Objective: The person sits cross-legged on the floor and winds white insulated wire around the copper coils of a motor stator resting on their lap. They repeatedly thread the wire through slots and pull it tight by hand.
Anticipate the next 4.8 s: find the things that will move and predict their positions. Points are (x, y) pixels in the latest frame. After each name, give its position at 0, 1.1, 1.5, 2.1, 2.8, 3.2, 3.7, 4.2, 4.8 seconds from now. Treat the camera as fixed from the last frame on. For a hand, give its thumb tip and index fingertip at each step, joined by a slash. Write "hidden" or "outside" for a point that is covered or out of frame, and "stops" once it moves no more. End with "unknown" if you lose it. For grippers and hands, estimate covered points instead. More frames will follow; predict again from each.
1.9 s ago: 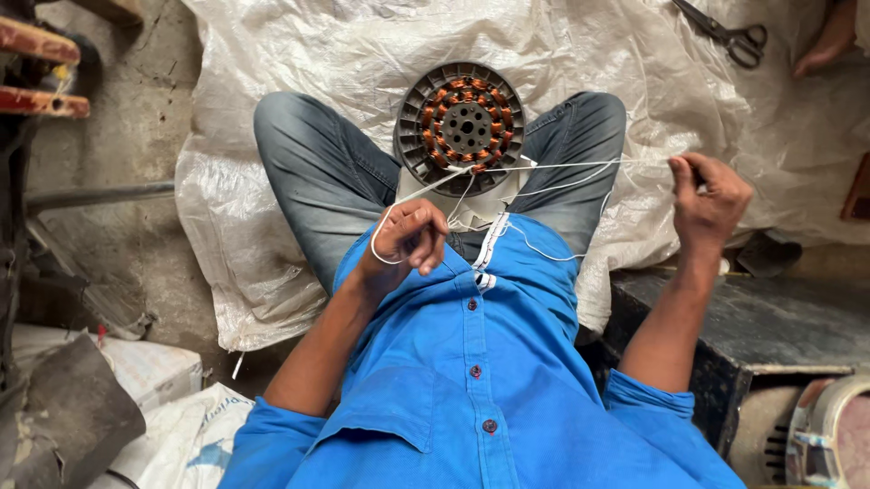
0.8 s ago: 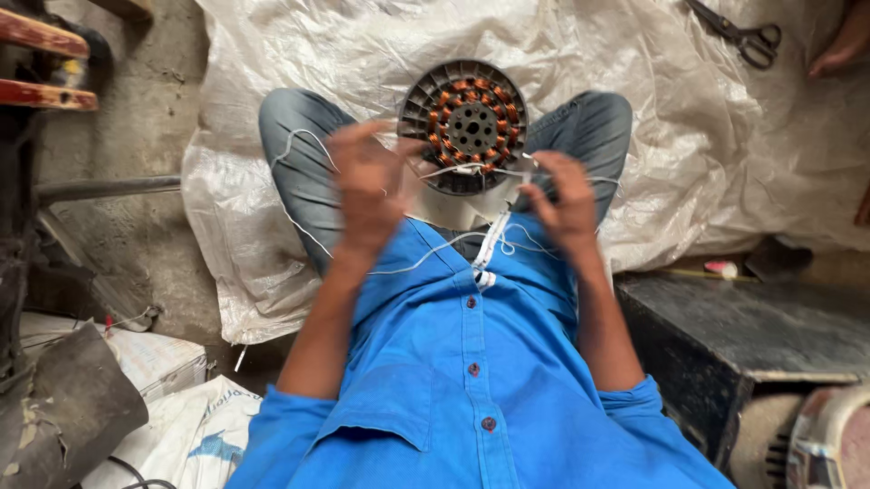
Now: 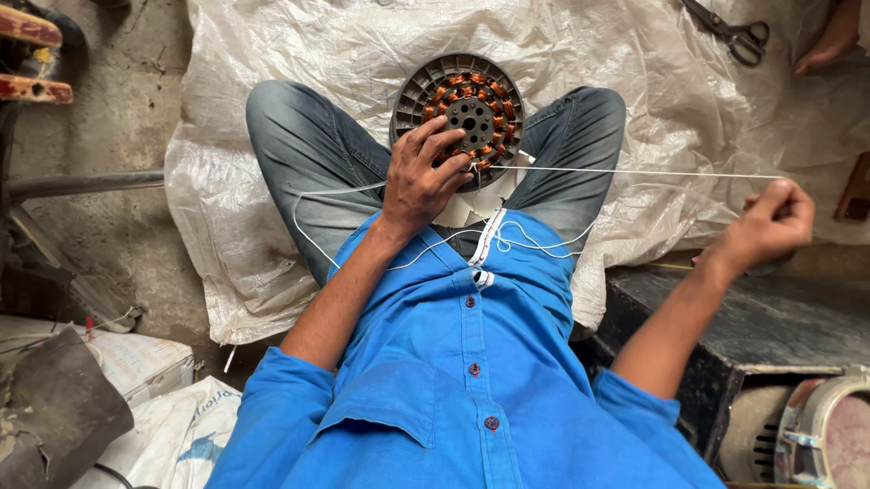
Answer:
white insulated wire: (530, 168) (520, 183) (514, 182) (504, 168) (490, 192) (485, 190) (484, 186) (453, 163) (478, 168)
left hand: (469, 179)/(467, 161) (466, 177)/(462, 160) (465, 177)/(461, 159) (464, 177)/(461, 156) (471, 175)/(469, 150) (462, 174)/(457, 158) (444, 171)/(442, 168) (257, 197)/(271, 186) (374, 146)/(379, 141)
right hand: (759, 176)/(758, 179) (585, 176)/(586, 153) (572, 209)/(556, 203) (535, 180)/(547, 157) (506, 217)/(506, 210) (511, 203)/(512, 196) (500, 211)/(501, 207) (548, 183)/(552, 182) (659, 244)/(659, 244)

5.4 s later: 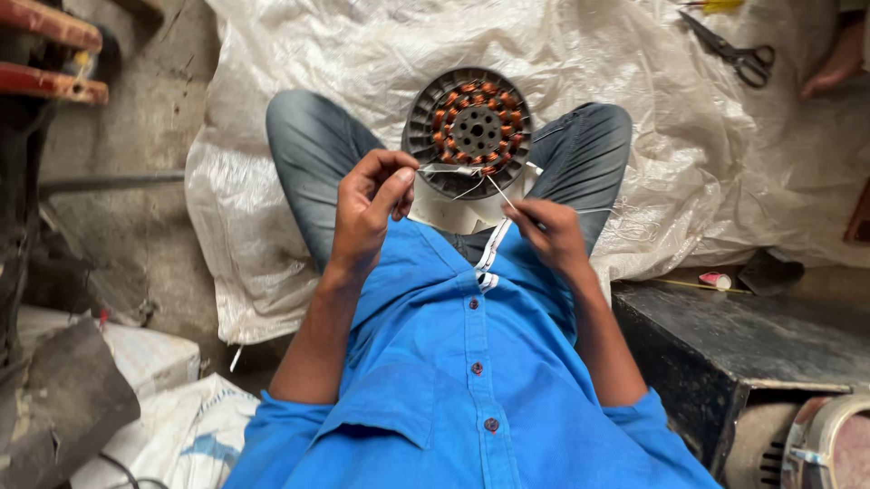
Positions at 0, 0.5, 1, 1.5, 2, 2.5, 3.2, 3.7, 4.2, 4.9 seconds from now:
white insulated wire: (483, 173) (488, 166) (474, 172) (492, 170) (471, 202) (495, 156) (490, 153) (486, 134) (475, 137) (477, 139)
left hand: (409, 174)/(415, 168) (384, 162)/(391, 158) (373, 176)/(383, 166) (360, 164)/(369, 148) (421, 207)/(437, 213) (427, 36)/(419, 14) (482, 181)/(480, 161) (474, 178)/(474, 160) (474, 176)/(458, 156) (480, 173)/(465, 161)
right hand: (512, 213)/(513, 205) (616, 221)/(620, 217) (482, 215)/(486, 208) (644, 237)/(638, 230) (484, 200)/(486, 187) (500, 202)/(503, 193) (492, 198)/(492, 192) (483, 179)/(478, 172) (477, 151)/(476, 142) (481, 152)/(481, 143)

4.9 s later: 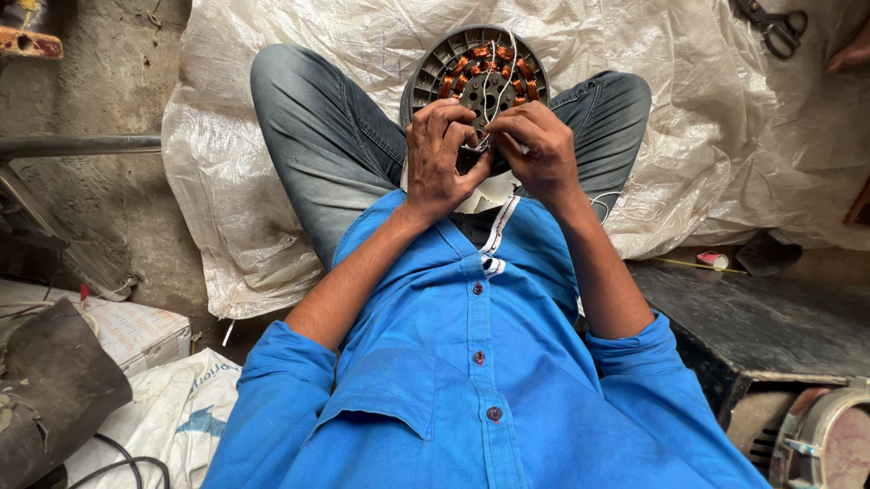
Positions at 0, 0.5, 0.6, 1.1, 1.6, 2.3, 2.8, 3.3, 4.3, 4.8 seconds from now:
white insulated wire: (487, 120) (485, 114) (486, 116) (488, 114) (497, 133) (496, 134) (477, 198) (501, 223) (497, 235) (492, 207)
left hand: (487, 156)/(472, 143) (487, 155)/(476, 146) (487, 156)/(483, 147) (491, 161)/(489, 144) (489, 156)/(492, 136) (485, 157)/(490, 137) (484, 158)/(490, 140) (480, 155)/(488, 139) (480, 147)/(489, 133) (523, 263)/(497, 266)
right hand: (491, 135)/(491, 125) (487, 123)/(491, 113) (487, 121)/(491, 110) (490, 122)/(494, 104) (495, 179)/(499, 165) (484, 176)/(505, 155) (471, 268)/(470, 262) (556, 388)/(541, 394) (567, 389)/(562, 388) (671, 291)/(646, 291)

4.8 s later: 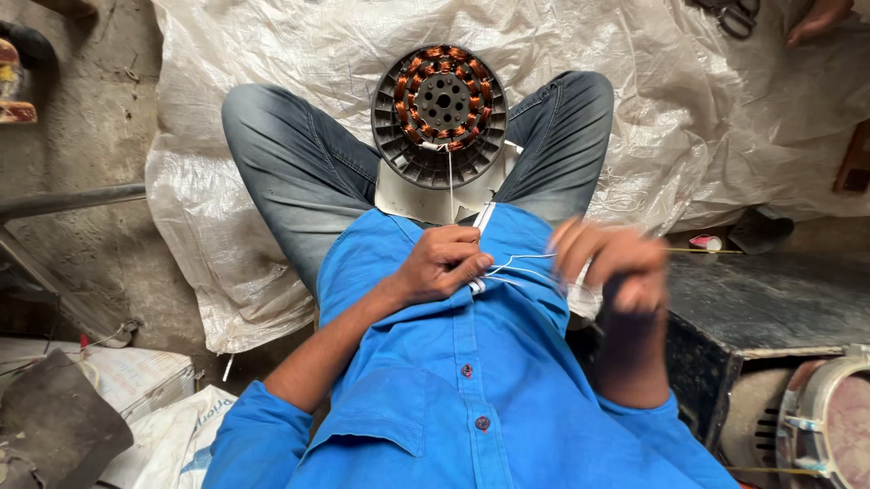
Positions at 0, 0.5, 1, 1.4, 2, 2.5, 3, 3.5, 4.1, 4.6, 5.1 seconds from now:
white insulated wire: (453, 211) (441, 206) (462, 223) (482, 227) (460, 210) (469, 222) (457, 209) (489, 248) (450, 204) (459, 223) (460, 221)
left hand: (491, 262)/(469, 267) (471, 254)/(449, 259) (459, 239)/(460, 224) (489, 226)/(509, 206) (475, 237)/(478, 223) (450, 210)/(452, 199) (442, 207)/(448, 201) (489, 209)/(496, 190) (644, 330)/(743, 355) (611, 388)/(644, 310) (570, 391)/(593, 368)
right hand: (628, 273)/(610, 276) (608, 166)/(605, 158) (626, 159)/(627, 157) (515, 207)/(512, 192) (493, 206)/(494, 197) (579, 168)/(580, 149) (477, 199)/(479, 188) (495, 126)/(505, 127) (394, 52)/(403, 53) outside (549, 15)/(556, 21)

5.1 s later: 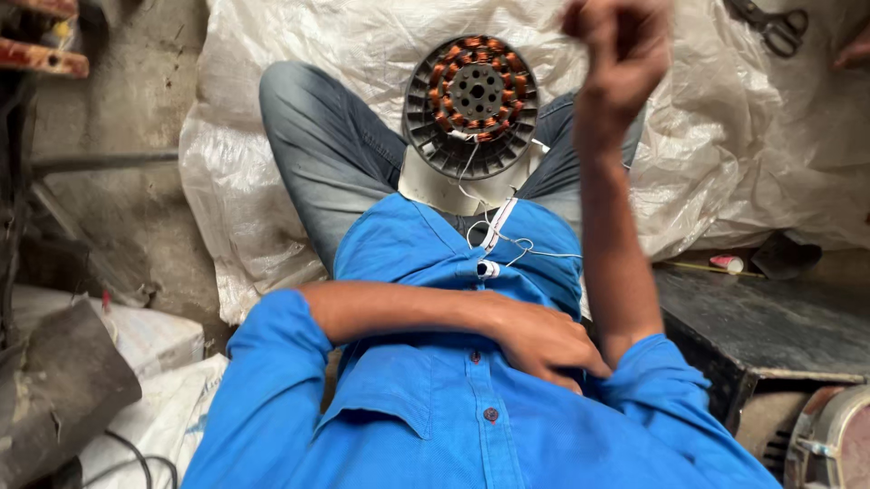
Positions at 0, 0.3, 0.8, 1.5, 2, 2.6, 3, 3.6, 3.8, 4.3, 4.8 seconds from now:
white insulated wire: (483, 217) (488, 212) (483, 208) (471, 198) (474, 203) (485, 230) (485, 227) (488, 229) (483, 212) (469, 205) (489, 184)
left hand: (577, 397)/(602, 378) (476, 194)/(481, 183) (476, 181)/(474, 182) (462, 154)/(460, 151) (468, 159)/(466, 156) (468, 158)/(466, 156) (473, 157)/(467, 147) (484, 158)/(481, 150) (491, 190)/(483, 180) (495, 222)/(499, 223) (496, 238)/(502, 240)
right hand: (592, 20)/(599, 27) (521, 151)/(532, 145) (510, 173)/(517, 165) (513, 128)/(522, 131) (499, 125)/(504, 129) (486, 104)/(492, 104) (480, 108)/(486, 106) (487, 122)/(495, 104) (486, 161)/(490, 144) (460, 337)/(445, 289) (501, 144)/(507, 150)

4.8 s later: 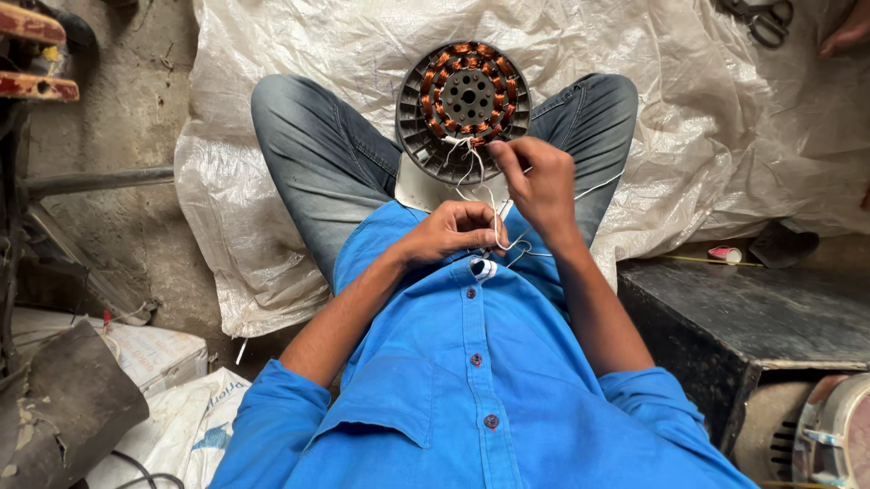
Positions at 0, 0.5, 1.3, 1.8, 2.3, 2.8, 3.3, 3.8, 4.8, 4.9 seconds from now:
white insulated wire: (483, 183) (482, 186) (467, 173) (469, 152) (473, 153) (525, 145) (521, 142) (492, 144) (515, 142) (507, 141)
left hand: (492, 237)/(498, 239) (494, 241)/(501, 240) (443, 216)/(473, 240) (462, 147)/(461, 136) (460, 142)/(456, 132) (436, 147)/(442, 151) (396, 196)/(414, 190) (413, 174)/(426, 170) (402, 174)/(421, 163) (371, 177)/(393, 165)
right hand: (492, 143)/(499, 148) (486, 178)/(475, 171) (501, 170)/(494, 167) (487, 174)/(499, 173) (502, 160)/(511, 159) (723, 137)/(721, 137) (724, 124)/(723, 129) (536, 143)/(552, 115) (680, 150)/(676, 157) (661, 153)/(659, 159)

